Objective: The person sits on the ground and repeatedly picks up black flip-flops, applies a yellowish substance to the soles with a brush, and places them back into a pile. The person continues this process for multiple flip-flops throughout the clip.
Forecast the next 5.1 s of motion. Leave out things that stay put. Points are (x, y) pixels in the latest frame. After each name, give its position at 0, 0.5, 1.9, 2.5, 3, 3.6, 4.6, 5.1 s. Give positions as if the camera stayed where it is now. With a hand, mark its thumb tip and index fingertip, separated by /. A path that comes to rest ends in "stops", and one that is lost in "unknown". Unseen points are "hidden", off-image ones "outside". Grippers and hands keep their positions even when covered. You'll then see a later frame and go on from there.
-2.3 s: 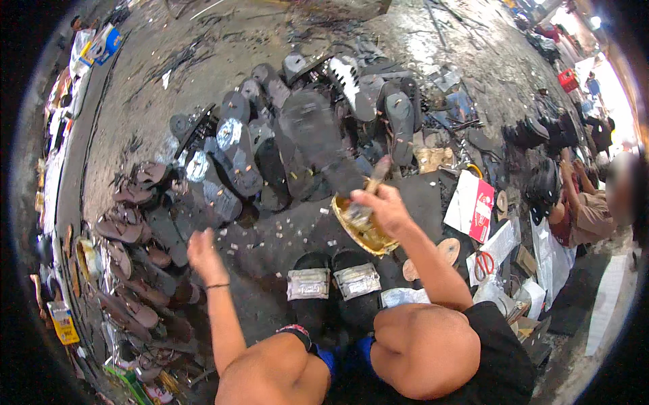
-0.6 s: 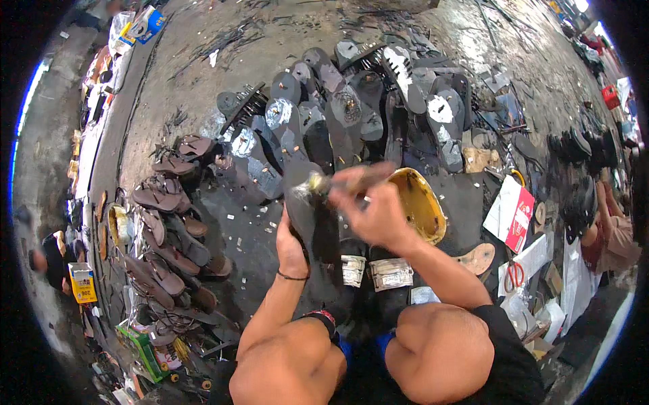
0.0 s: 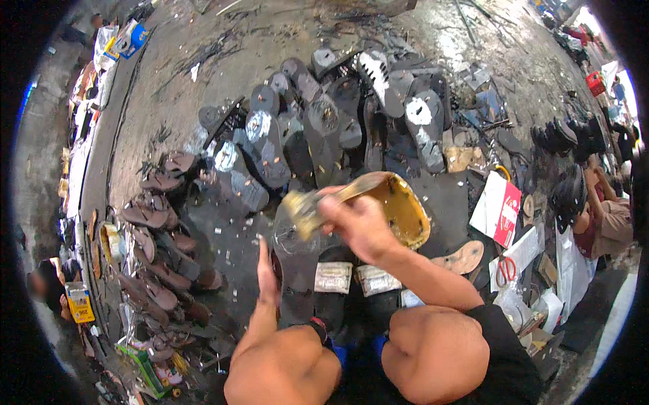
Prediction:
wooden-handled glue brush: (333, 199) (318, 205) (383, 198) (481, 182) (436, 229) (333, 190) (323, 217) (334, 182)
dark-soled flip-flop: (296, 258) (270, 189) (324, 140) (456, 139) stops
brown flip-flop with dark sole: hidden hidden hidden (139, 254) (296, 262) (305, 240) (279, 197) (292, 194)
left hand: (260, 235)/(285, 228) (243, 195)/(289, 192) (258, 208)/(245, 192) (152, 275)/(133, 256) (313, 284)/(297, 258) (271, 222)/(291, 209) (247, 207)/(286, 200) (256, 197)/(288, 193)
right hand: (326, 201)/(317, 196) (301, 228)/(303, 216) (372, 199)/(373, 200) (465, 178)/(467, 176) (427, 241)/(438, 235) (318, 211)/(319, 197) (306, 225)/(310, 211) (299, 226)/(299, 208)

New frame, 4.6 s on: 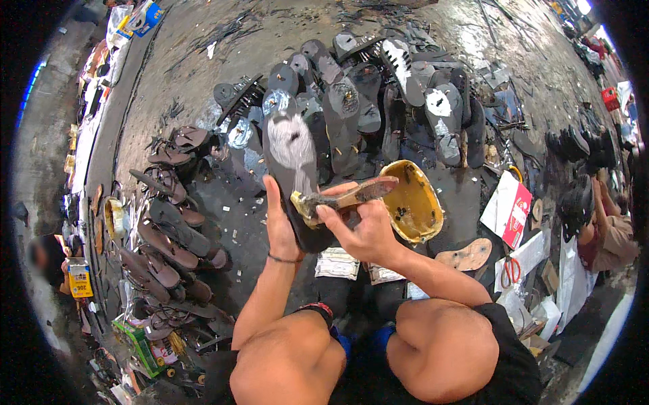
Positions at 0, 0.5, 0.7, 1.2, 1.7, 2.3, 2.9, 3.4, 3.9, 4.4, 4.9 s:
wooden-handled glue brush: (343, 198) (358, 162) (346, 189) (415, 169) (437, 186) (440, 219) (442, 205) (351, 201) (356, 186) (348, 195) (349, 197)
brown flip-flop with dark sole: (296, 177) (309, 175) (298, 174) (328, 98) (313, 68) stops
brown flip-flop with dark sole: (180, 228) (180, 228) (180, 228) (180, 228) (180, 228) (226, 238) (328, 232) (321, 212) (311, 204) (294, 170) (295, 168)
left hand: (264, 183)/(304, 179) (275, 174)/(307, 172) (260, 167)/(298, 166) (295, 93)/(321, 88) (239, 208)/(225, 206) (222, 274)/(217, 259) (338, 245)/(328, 223) (294, 194)/(316, 186) (279, 194)/(301, 185) (262, 168)/(301, 162) (258, 163)/(300, 155)
right hand: (325, 205)/(330, 192) (320, 204)/(320, 187) (331, 203)/(334, 187) (394, 177)/(393, 169) (433, 192)/(439, 186) (434, 225)/(446, 219) (415, 219)/(414, 209) (338, 198)/(341, 188) (345, 182)/(342, 177) (334, 198)/(338, 185) (337, 196)/(340, 185)

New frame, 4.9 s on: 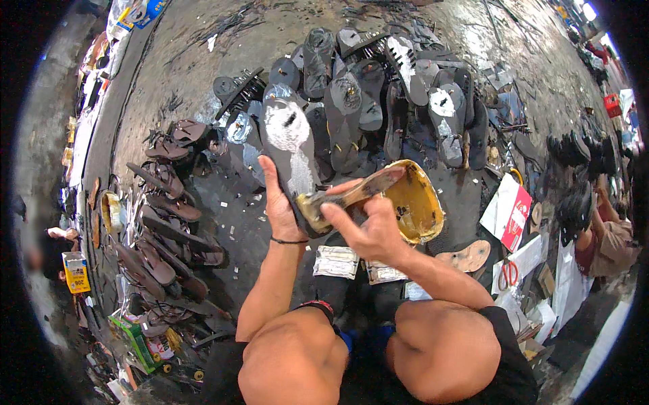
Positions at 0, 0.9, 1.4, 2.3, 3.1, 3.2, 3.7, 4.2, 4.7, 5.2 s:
wooden-handled glue brush: (350, 196) (430, 191) (446, 225) (394, 184) (389, 149) (366, 183) (347, 186) (361, 160) (389, 169) (444, 184)
brown flip-flop with dark sole: (295, 164) (263, 115) stops
brown flip-flop with dark sole: (151, 178) (148, 172) (303, 239) (324, 219) (328, 205) (314, 195) (302, 194) (308, 155) (326, 137) (312, 98)
left hand: (257, 159)/(300, 150) (189, 164)/(172, 175) (283, 269)/(286, 260) (320, 199)/(320, 183) (290, 183)/(311, 167) (282, 183)/(304, 169) (280, 203)/(317, 200) (274, 163)/(315, 157) (307, 131)/(339, 133) (242, 230)/(233, 224)
right hand: (338, 195)/(341, 183) (427, 194)/(432, 184) (436, 232)/(448, 228) (376, 193)/(378, 179) (355, 162)/(356, 154) (342, 184)/(338, 177) (336, 197)/(337, 185) (342, 173)/(344, 162) (356, 187)/(359, 175) (432, 188)/(438, 179)

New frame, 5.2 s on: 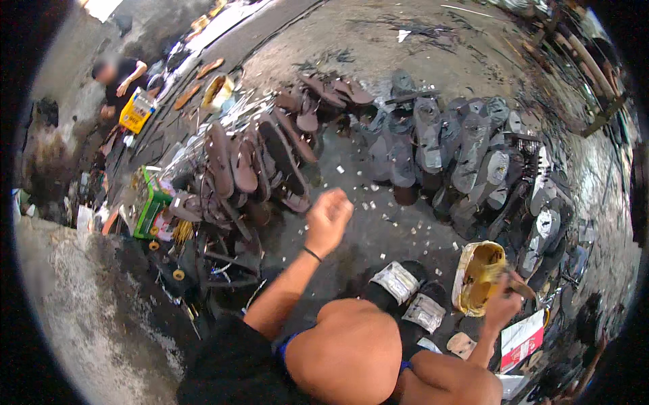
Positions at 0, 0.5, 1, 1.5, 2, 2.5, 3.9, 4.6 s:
wooden-handled glue brush: (507, 280) (487, 312) (490, 288) (487, 229) (491, 239) (458, 244) (530, 202) (515, 270)
brown flip-flop with dark sole: (282, 157) (371, 220) (395, 242) (443, 243) (452, 228) (449, 216) (537, 164) hidden
left hand: (344, 204)/(338, 193) (357, 212)/(354, 195) (403, 265)/(405, 241) (427, 204)/(444, 211) (430, 206)/(439, 203) (416, 201)/(437, 218) (422, 242)/(424, 235) (246, 292)/(247, 263)
right hand: (498, 278)/(504, 274) (483, 310)/(495, 312) (478, 292)/(479, 286) (472, 231)/(479, 223) (481, 229)/(479, 223) (451, 241)/(455, 233) (525, 194)/(521, 200) (507, 265)/(508, 259)

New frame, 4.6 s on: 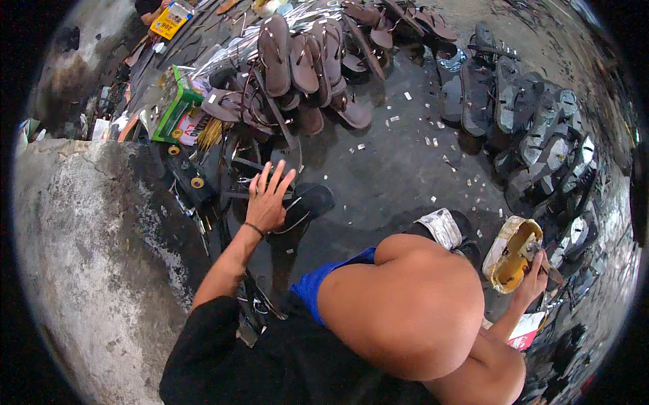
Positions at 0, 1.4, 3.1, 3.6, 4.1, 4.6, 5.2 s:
wooden-handled glue brush: (542, 263) (498, 297) (536, 213) (543, 208) (532, 218) (506, 292) (547, 213)
black flip-flop with silver straps: (299, 208) (465, 221) (518, 141) (525, 145) (458, 110) (432, 90) (432, 90)
black flip-flop with silver straps: hidden (449, 194) (449, 194) (449, 194) (449, 194) (436, 178) (516, 203)
left hand: (276, 204)/(287, 172) (438, 241)/(457, 219) (509, 123)/(523, 154) (514, 122)/(525, 154) (448, 92)/(468, 108) (424, 200)/(426, 169) (497, 165)/(509, 173)
right hand: (539, 255)/(539, 250) (492, 297)/(496, 300) (528, 205)/(537, 198) (536, 200)/(538, 195) (523, 213)/(525, 207) (502, 291)/(505, 294) (534, 202)/(544, 196)

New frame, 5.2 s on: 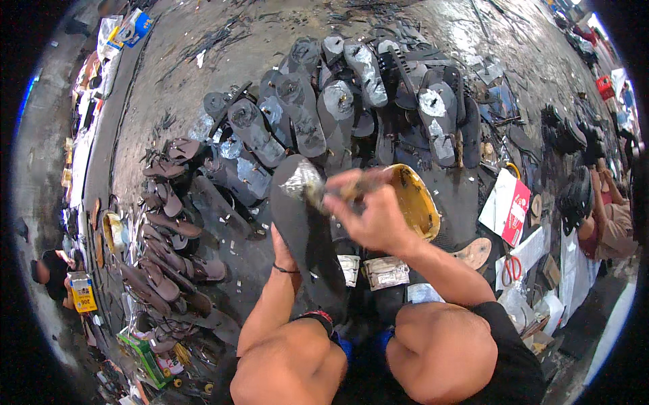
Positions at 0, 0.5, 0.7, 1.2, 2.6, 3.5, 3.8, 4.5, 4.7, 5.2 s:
wooden-handled glue brush: (350, 188) (354, 185) (384, 165) (364, 179) (438, 189) (447, 209) (445, 228) (433, 211) (407, 185) (357, 173)
black flip-flop with silver straps: (308, 233) (302, 212) (303, 247) (274, 175) (324, 59) stops
brown flip-flop with dark sole: hidden hidden hidden hidden hidden (168, 275) (149, 261) (337, 238) (337, 239) (318, 221)
left hand: (289, 207)/(308, 192) (272, 206)/(302, 193) (270, 243)/(308, 235) (235, 184)/(281, 165) (291, 92)/(311, 91) (181, 275)/(155, 262) (168, 294)/(149, 273) (364, 257)/(364, 230) (370, 259)/(373, 226) (285, 199)/(310, 186)
right hand: (325, 204)/(328, 186) (331, 190)/(330, 180) (372, 168)/(361, 164) (348, 182)/(345, 170) (420, 192)/(421, 183) (433, 222)/(446, 215) (434, 229)/(447, 221) (417, 217)/(417, 209) (389, 193)/(389, 178) (339, 192)/(342, 181)

